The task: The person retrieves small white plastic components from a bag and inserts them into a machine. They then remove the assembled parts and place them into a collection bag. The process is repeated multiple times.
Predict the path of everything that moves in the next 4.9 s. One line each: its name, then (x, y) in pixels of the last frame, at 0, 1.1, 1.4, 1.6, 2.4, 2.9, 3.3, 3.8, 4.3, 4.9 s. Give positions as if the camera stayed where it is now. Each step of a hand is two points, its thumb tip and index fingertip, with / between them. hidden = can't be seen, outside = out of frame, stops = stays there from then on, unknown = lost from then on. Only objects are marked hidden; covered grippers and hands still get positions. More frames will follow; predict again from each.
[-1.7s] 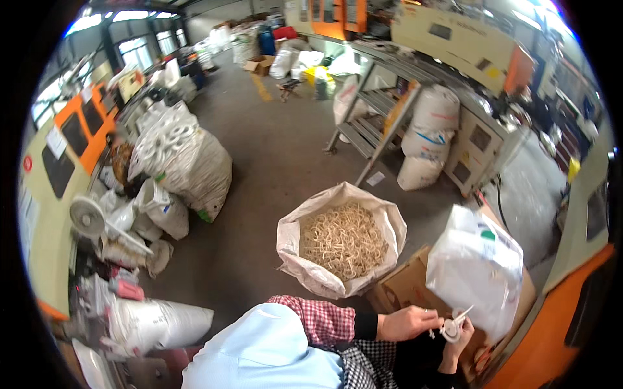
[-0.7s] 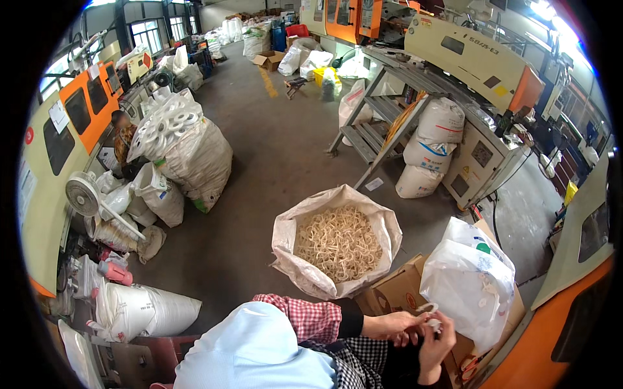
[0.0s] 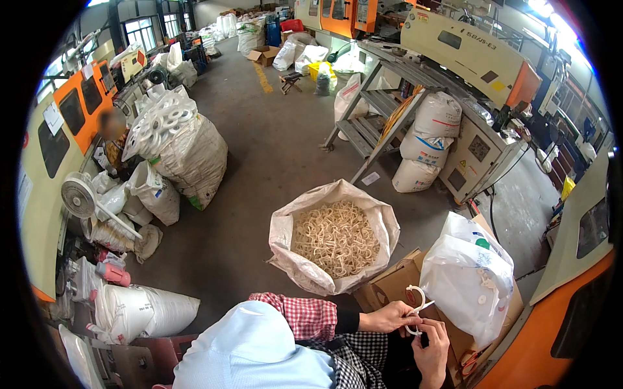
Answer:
white curved plastic runner: (415, 310) (409, 308) (406, 314) (398, 299) (341, 239) hidden hidden hidden hidden hidden
small white plastic disc: hidden (424, 324) (418, 328) (411, 321) (412, 336) (408, 336) (402, 341) hidden hidden hidden
left hand: (421, 318)/(418, 328) (420, 304)/(416, 323) (412, 311)/(404, 330) (407, 307)/(399, 320) (346, 261)/(337, 253) (404, 336)/(413, 333) (404, 339)/(404, 341) (471, 288)/(466, 293) outside unknown
right hand: (418, 337)/(421, 326) (425, 331)/(429, 324) (427, 330)/(427, 326) (416, 326)/(417, 317) (416, 335)/(409, 337) (403, 341)/(427, 329) (398, 346)/(414, 335) outside unknown

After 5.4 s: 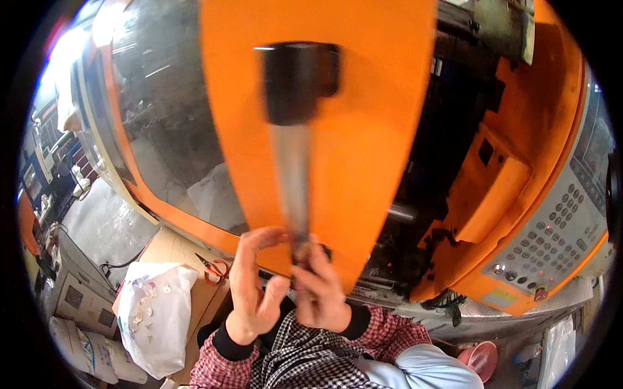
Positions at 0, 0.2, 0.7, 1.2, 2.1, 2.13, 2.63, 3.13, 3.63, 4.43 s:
orange sliding machine door with window: (224, 146) (193, 145) (137, 137) (128, 126) (151, 127) stops
white molded runner with discs attached: hidden hidden (330, 85) (330, 85) (274, 208) (255, 247) (187, 292) (194, 301) stops
left hand: (279, 266)/(270, 235) (252, 238)/(249, 225) (180, 207)/(178, 211) (169, 206)/(165, 209) (154, 227)/(147, 219) (140, 242)/(137, 234) (178, 306)/(182, 306) (351, 249)/(354, 245) (351, 247)/(351, 244) (340, 231)/(343, 234)
right hand: (297, 282)/(295, 264) (302, 283)/(292, 266) (334, 171)/(332, 166) (340, 93)/(339, 92) (317, 190)/(315, 188) (301, 224)/(298, 221) (193, 296)/(193, 289) (294, 334)/(300, 327) (313, 318)/(308, 306) (349, 238)/(349, 233)

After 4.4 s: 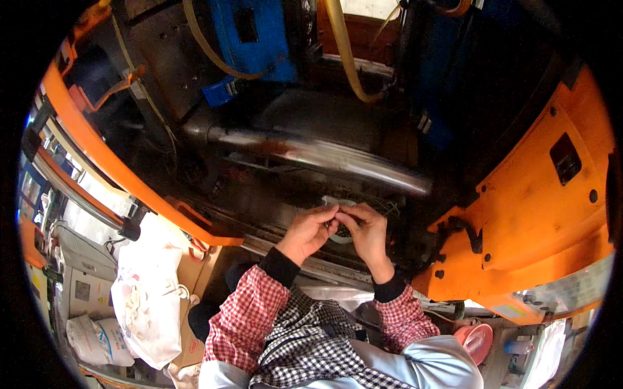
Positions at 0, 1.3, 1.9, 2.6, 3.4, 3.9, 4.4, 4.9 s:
handful of small metal inserts: (337, 211) hidden hidden hidden hidden hidden (238, 208) (238, 194)
left hand: (332, 204)/(336, 208) (261, 218)/(273, 227) (258, 212)/(270, 210) (231, 190)/(248, 198) (238, 207)/(252, 214) (235, 206)/(249, 207) (229, 199)/(245, 215) (230, 195)/(247, 203)
right hand: (343, 215)/(342, 208) (313, 42)/(316, 45) (321, 48)/(321, 42) (283, 72)/(281, 72) (313, 28)/(317, 30) (301, 41)/(299, 38) (245, 208)/(242, 201) (247, 175)/(242, 169)

